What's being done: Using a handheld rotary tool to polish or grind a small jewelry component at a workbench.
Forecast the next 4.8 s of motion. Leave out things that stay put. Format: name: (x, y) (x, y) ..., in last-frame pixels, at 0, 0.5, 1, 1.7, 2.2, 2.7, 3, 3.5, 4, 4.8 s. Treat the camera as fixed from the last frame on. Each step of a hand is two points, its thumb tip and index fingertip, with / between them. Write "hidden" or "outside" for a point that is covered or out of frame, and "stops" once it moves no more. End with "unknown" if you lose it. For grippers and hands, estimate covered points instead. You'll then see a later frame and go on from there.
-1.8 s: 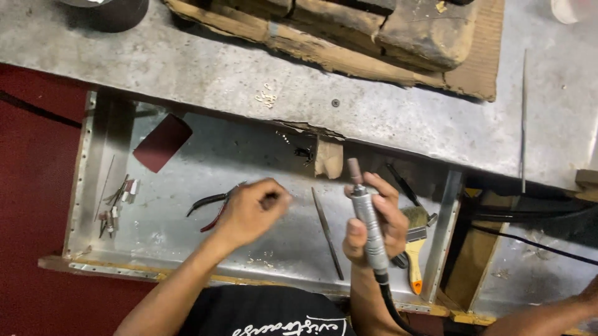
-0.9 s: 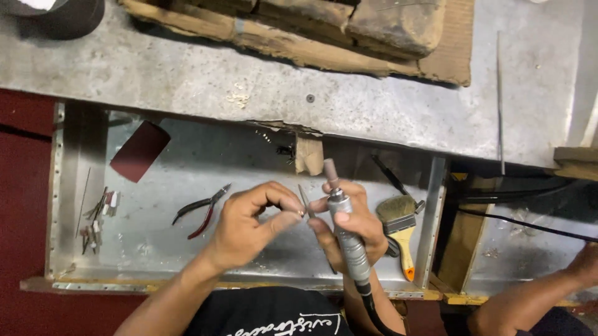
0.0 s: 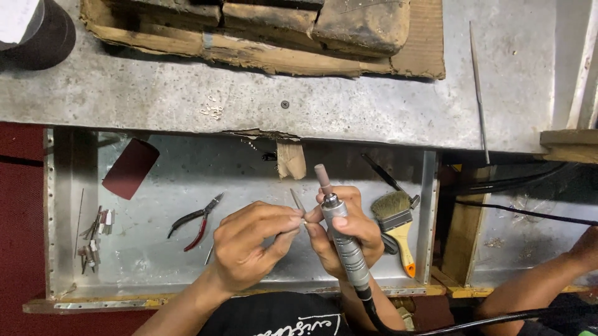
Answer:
silver rotary tool handpiece: (345, 243) (342, 237) (338, 226) (306, 226) (305, 224) (305, 226) (306, 224) (305, 225) (310, 222) (311, 226)
tiny gold jewelry component: (304, 220) (302, 221) (298, 220) (272, 173) (274, 175) (273, 175) (275, 173) (275, 175) (277, 172) (271, 172)
left hand: (297, 228)/(297, 222) (295, 226)/(297, 220) (296, 225)/(292, 221) (270, 176)/(268, 174) (272, 179)/(270, 175) (272, 177)/(269, 175) (272, 178)/(268, 176) (272, 178)/(269, 177) (271, 177)/(268, 177) (275, 173)/(273, 170)
right hand: (314, 226)/(335, 224) (307, 224)/(330, 216) (306, 222)/(322, 206) (288, 222)/(303, 199) (287, 218)/(301, 197) (287, 220)/(301, 199) (288, 217)/(303, 197) (283, 218)/(299, 197) (288, 215)/(306, 195) (291, 222)/(303, 199)

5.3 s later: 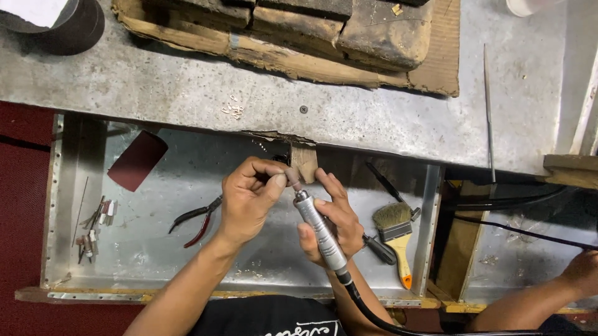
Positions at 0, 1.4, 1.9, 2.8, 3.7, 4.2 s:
silver rotary tool handpiece: (320, 231) (320, 233) (319, 235) (347, 235) stops
left hand: (288, 176)/(283, 173) (289, 176)/(284, 177) (293, 174)/(288, 177) (234, 254)/(239, 255) (239, 240)/(235, 236) (243, 233)/(230, 232)
right hand: (298, 224)/(314, 204) (300, 226)/(319, 205) (299, 225)/(316, 207) (331, 230)/(353, 208) (327, 230)/(345, 209) (330, 229)/(347, 208)

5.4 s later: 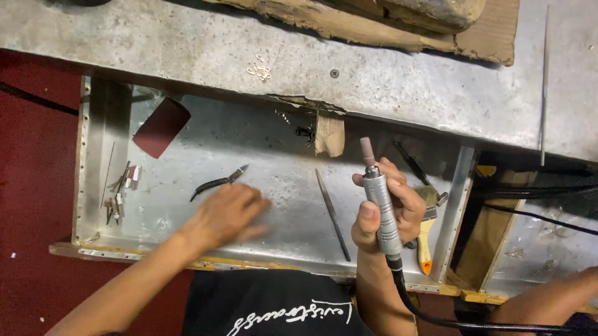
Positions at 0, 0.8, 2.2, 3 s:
silver rotary tool handpiece: (382, 212) (387, 214) (386, 213) (364, 220)
left hand: (271, 228)/(269, 204) (261, 180)/(258, 177) (257, 181)/(258, 180) (310, 194)/(300, 176)
right hand: (366, 205)/(388, 186) (372, 207)/(396, 185) (371, 206)/(392, 184) (330, 207)/(348, 201)

